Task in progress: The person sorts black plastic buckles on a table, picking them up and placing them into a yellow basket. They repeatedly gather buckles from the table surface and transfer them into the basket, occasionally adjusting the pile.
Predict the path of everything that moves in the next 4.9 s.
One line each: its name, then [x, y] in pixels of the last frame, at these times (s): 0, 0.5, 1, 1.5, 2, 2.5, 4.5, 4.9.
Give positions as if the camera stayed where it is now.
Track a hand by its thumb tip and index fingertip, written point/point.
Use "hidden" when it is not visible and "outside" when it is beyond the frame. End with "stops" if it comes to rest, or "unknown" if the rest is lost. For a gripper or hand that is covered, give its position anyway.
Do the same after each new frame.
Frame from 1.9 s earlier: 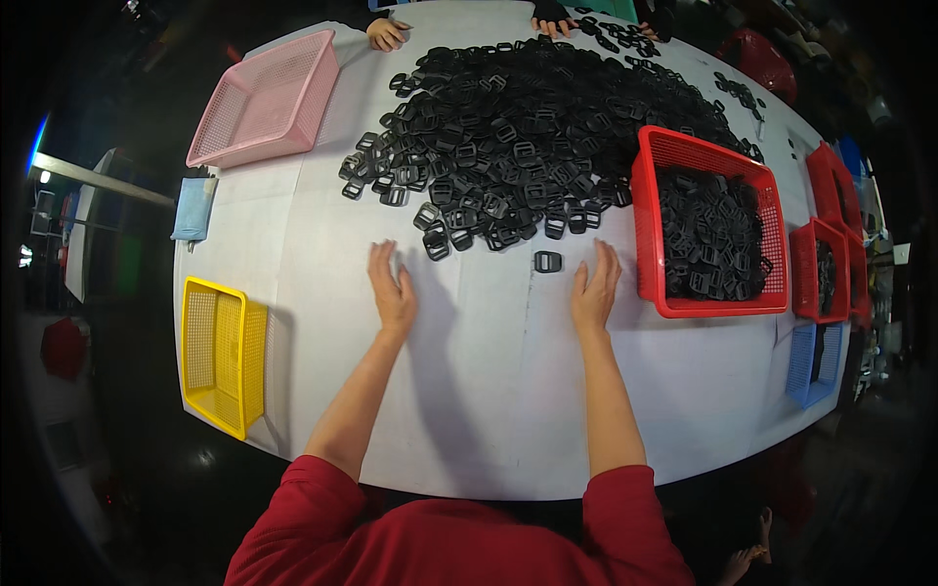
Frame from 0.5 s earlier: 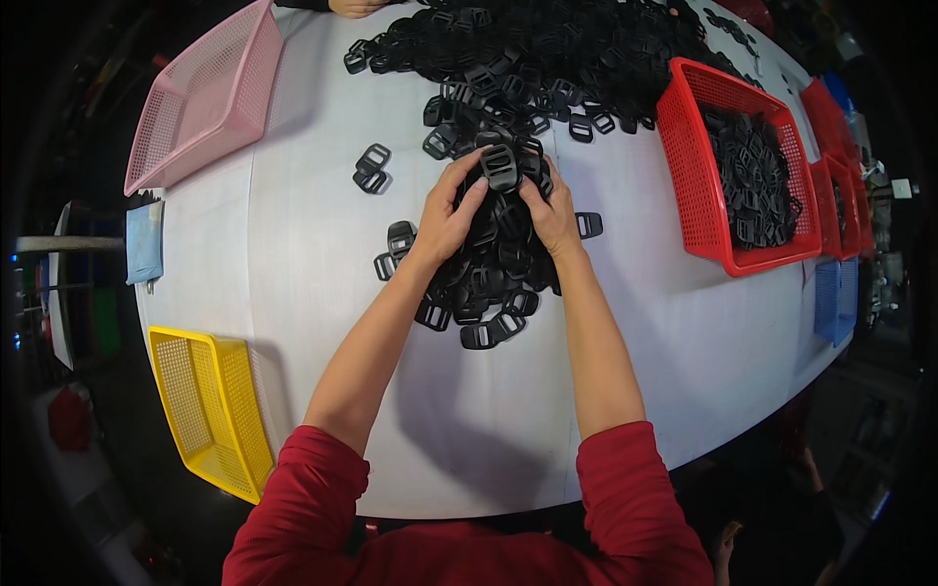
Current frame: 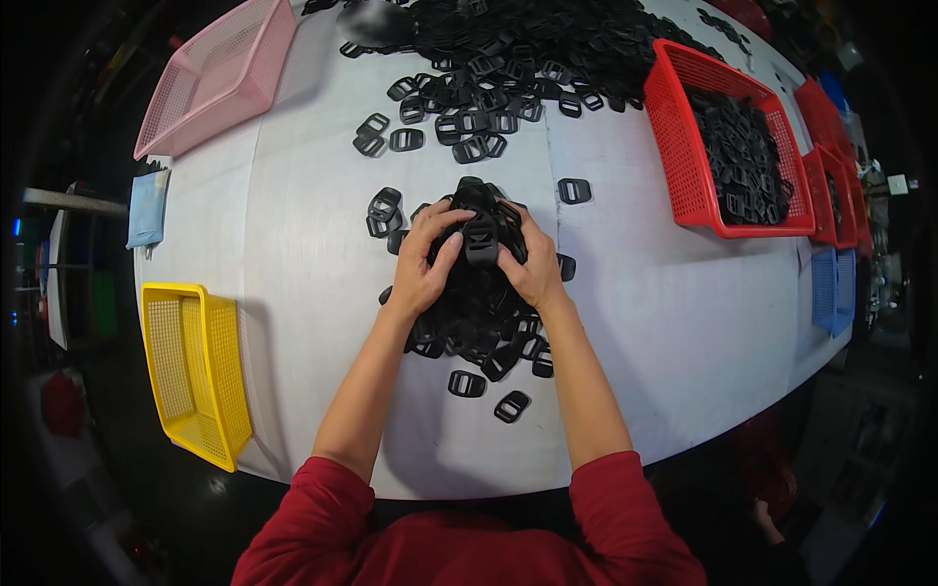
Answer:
yellow plastic basket: [195, 375] [195, 375] [195, 375] [195, 375] [195, 375] [195, 375] [458, 506] [454, 506]
bunch of black buckles: [476, 286] [466, 285] [464, 255] [456, 294] [457, 325] [464, 322] [448, 363] [448, 363]
left hand: [459, 239]/[467, 215] [370, 126]/[371, 116] [461, 125]/[457, 118] [443, 207]/[445, 200] [448, 261]/[453, 242] [293, 311]/[268, 280] [393, 521]/[379, 508] [447, 406]/[441, 386]
right hand: [491, 244]/[499, 204] [585, 134]/[592, 121] [479, 115]/[480, 105] [464, 198]/[458, 184] [471, 245]/[463, 230] [510, 276]/[515, 246] [540, 510]/[552, 503] [505, 397]/[522, 386]

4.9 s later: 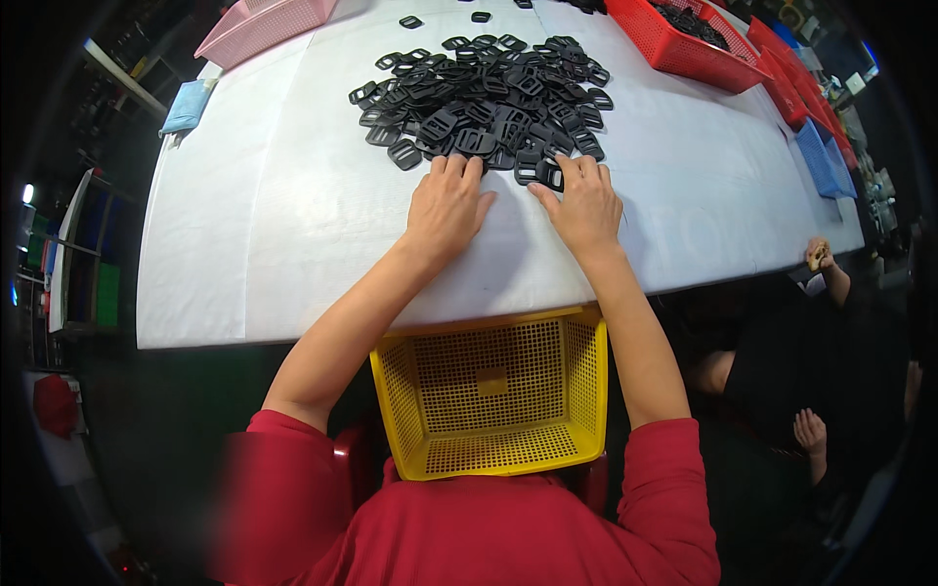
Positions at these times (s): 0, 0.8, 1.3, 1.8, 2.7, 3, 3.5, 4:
black plastic buckle: [475, 144] [468, 203] stops
black plastic buckle: [528, 167] [523, 208] [516, 198] stops
black plastic buckle: [553, 174] [536, 235] [536, 235] [536, 235] [536, 235] [536, 235] [545, 232] [569, 280]
left hand: [482, 191]/[474, 164] [467, 192]/[468, 182] [446, 153]/[447, 135] [435, 142]/[425, 140] [417, 431]/[387, 378] [401, 434]/[395, 375] [391, 329]/[403, 317] [552, 280]/[565, 281]
right hand: [544, 186]/[559, 169] [536, 208]/[536, 196] [486, 166]/[487, 150] [539, 175]/[540, 154] [633, 349]/[650, 325] [603, 402]/[614, 356] [555, 247]/[571, 223] [566, 271]/[559, 253]

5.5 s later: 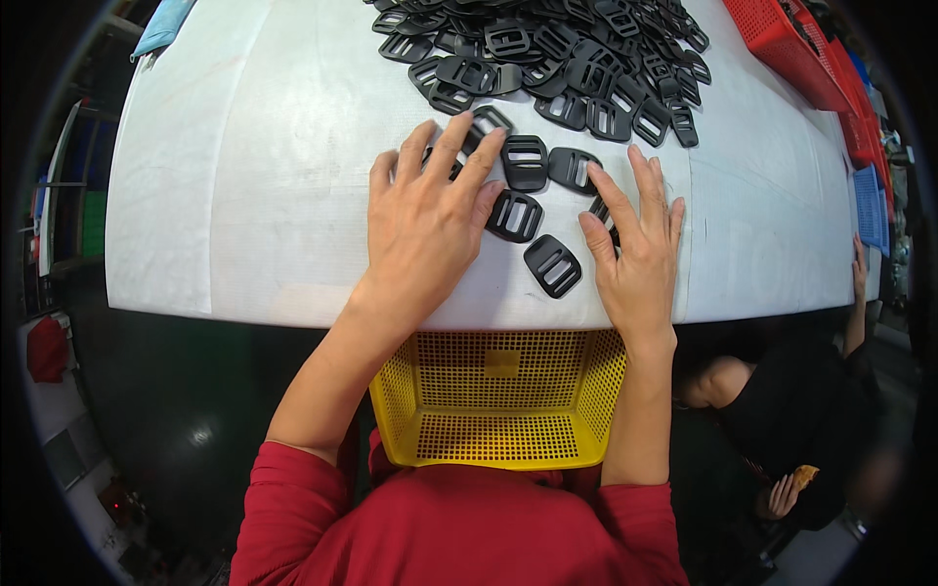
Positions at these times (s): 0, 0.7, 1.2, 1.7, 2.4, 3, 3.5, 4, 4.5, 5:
left hand: [478, 184]/[488, 135] [481, 356]/[514, 310] [474, 265]/[489, 259] [539, 182]/[544, 110] [483, 189]/[499, 150] [490, 201]/[479, 205] [496, 207]/[484, 208] [491, 212]/[486, 212] [472, 216]/[489, 212] [426, 254]/[448, 238]
right hand: [582, 217]/[594, 172] [517, 356]/[529, 301] [637, 198]/[633, 172] [598, 82]/[588, 61] [491, 133]/[505, 121] [493, 131]/[506, 120] [496, 134]/[510, 121] [495, 139]/[510, 126] [492, 148]/[505, 134] [604, 183]/[638, 136]

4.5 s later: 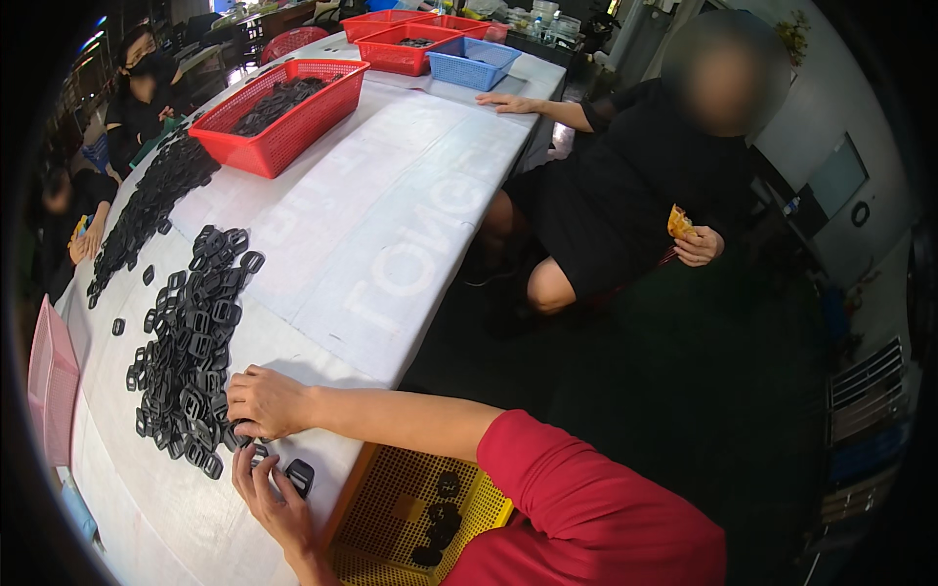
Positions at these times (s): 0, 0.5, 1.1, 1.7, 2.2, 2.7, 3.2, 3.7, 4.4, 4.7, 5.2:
left hand: [273, 475]/[273, 465] [272, 515]/[262, 502] [395, 568]/[353, 547] [294, 504]/[267, 487] [242, 416]/[222, 397] [225, 463]/[223, 452] [238, 439]/[221, 423] [234, 433]/[217, 416] [273, 471]/[257, 456] [267, 467]/[253, 446] [280, 508]/[259, 491]
right hand: [243, 435]/[239, 421] [259, 406]/[232, 379] [465, 428]/[435, 390] [319, 397]/[302, 380] [295, 379]/[283, 359] [295, 337]/[281, 316] [263, 332]/[254, 318] [252, 388]/[235, 366] [253, 372]/[235, 359] [284, 422]/[261, 411] [308, 465]/[287, 454]

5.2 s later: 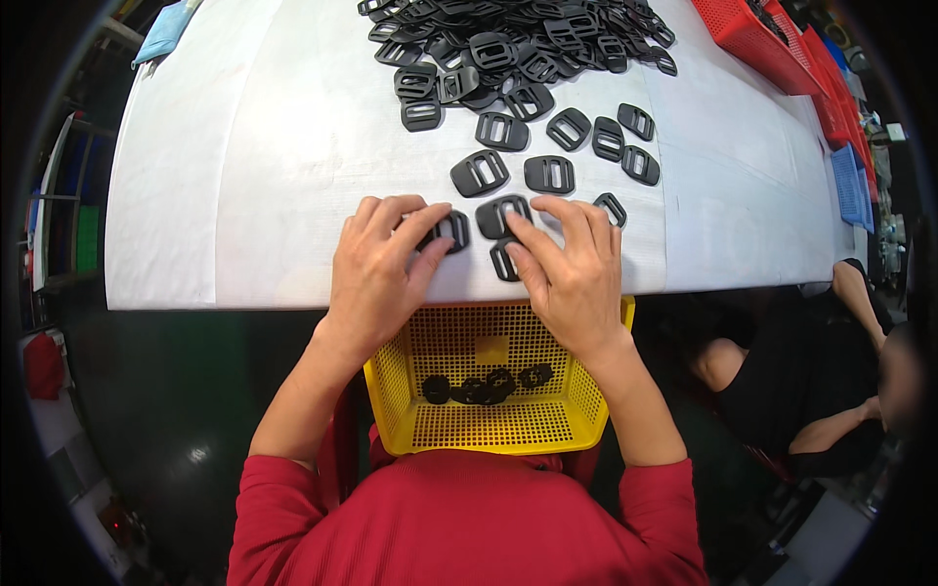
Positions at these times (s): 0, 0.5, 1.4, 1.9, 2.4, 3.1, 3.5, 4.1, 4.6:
black plastic buckle: [608, 211] [597, 219] [584, 218] [595, 223] [595, 223] [580, 236] [578, 243] [578, 243] hidden
left hand: [430, 237]/[442, 202] [482, 200]/[511, 166] [560, 176]/[581, 134] [573, 195]/[597, 157] [577, 199]/[599, 160] [594, 200]/[613, 168] [548, 132]/[571, 123] [516, 149]/[543, 117] [505, 276]/[537, 229]
right hand: [519, 248]/[521, 217] [609, 216]/[594, 185] [598, 237]/[595, 212] [611, 240]/[603, 216] [613, 242]/[604, 216] [603, 251]/[594, 230] [654, 181]/[651, 153] [628, 153]/[618, 123] [538, 256]/[544, 208]

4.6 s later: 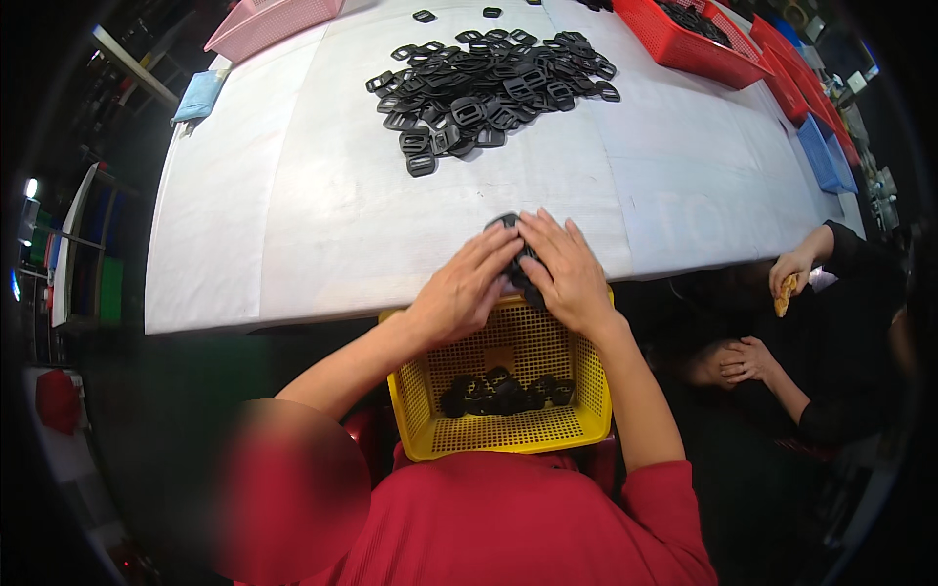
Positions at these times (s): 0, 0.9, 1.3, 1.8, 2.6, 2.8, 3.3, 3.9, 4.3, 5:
black plastic buckle: hidden hidden [513, 216] [459, 241] stops
black plastic buckle: hidden hidden [560, 178] [516, 228] [515, 242] stops
black plastic buckle: hidden hidden [429, 145] [429, 145] [429, 145] [429, 145] [429, 145] [424, 162] [424, 170] [416, 167]
left hand: [499, 282]/[518, 239] [432, 120]/[433, 108] [519, 157]/[526, 143] [462, 211]/[466, 193] [443, 217]/[437, 174] [446, 204]/[442, 165] [456, 156]/[460, 147] [422, 157]/[425, 148] [411, 159]/[413, 151] [394, 150]/[402, 144]
right hand: [524, 263]/[524, 224] [435, 194]/[444, 128] [551, 197]/[566, 157] [518, 239]/[522, 221] [541, 164]/[536, 147] [556, 173]/[553, 165] [506, 176]/[498, 164] [539, 199]/[528, 183] [522, 203]/[522, 183] [483, 192]/[477, 163]

